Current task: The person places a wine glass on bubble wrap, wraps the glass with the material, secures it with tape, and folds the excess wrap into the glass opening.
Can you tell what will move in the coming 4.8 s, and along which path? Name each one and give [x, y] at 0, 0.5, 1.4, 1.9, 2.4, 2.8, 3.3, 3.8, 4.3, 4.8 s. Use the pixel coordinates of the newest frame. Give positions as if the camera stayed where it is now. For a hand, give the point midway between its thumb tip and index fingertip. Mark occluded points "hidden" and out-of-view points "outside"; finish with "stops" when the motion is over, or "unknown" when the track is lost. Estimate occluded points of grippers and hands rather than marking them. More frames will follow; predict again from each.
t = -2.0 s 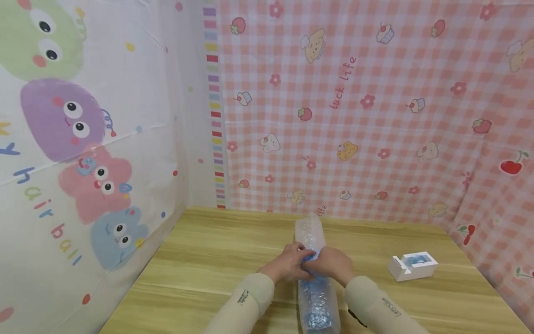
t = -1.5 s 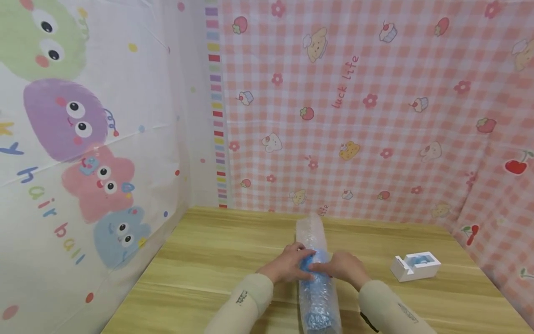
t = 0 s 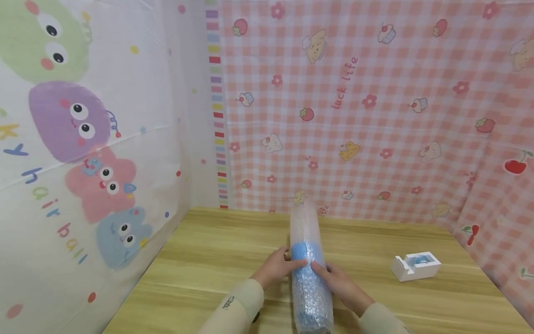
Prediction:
blue wine glass in bubble wrap: [310, 273] [307, 257] [307, 244] [307, 247] [306, 247] [307, 249] stops
left hand: [296, 249] [298, 240] [295, 233] [299, 228] [299, 224] [300, 225] [298, 221] [293, 215] [300, 215] [302, 221]
right hand: [310, 259] [308, 248] [306, 242] [306, 245] [308, 236] [308, 224] [308, 225] [305, 227] [306, 226] [310, 224]

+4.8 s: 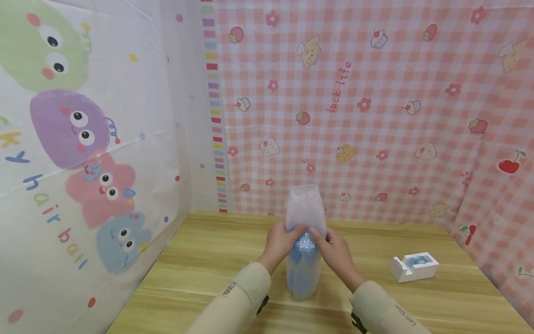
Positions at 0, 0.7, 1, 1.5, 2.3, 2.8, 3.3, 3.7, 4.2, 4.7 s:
left hand: [299, 223] [300, 227] [302, 229] [301, 232] [301, 232] [298, 234] [297, 231] [301, 232] [298, 225] [301, 227]
right hand: [307, 226] [305, 212] [309, 209] [311, 221] [312, 227] [309, 235] [305, 241] [306, 244] [304, 237] [303, 242]

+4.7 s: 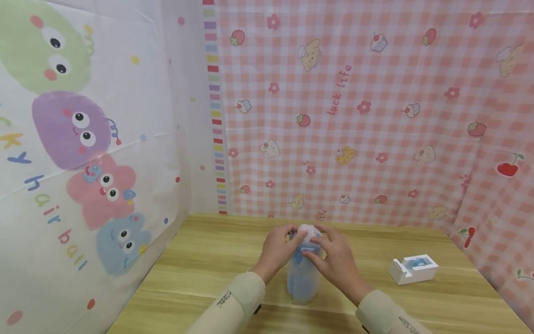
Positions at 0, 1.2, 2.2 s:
left hand: [301, 229] [298, 242] unknown

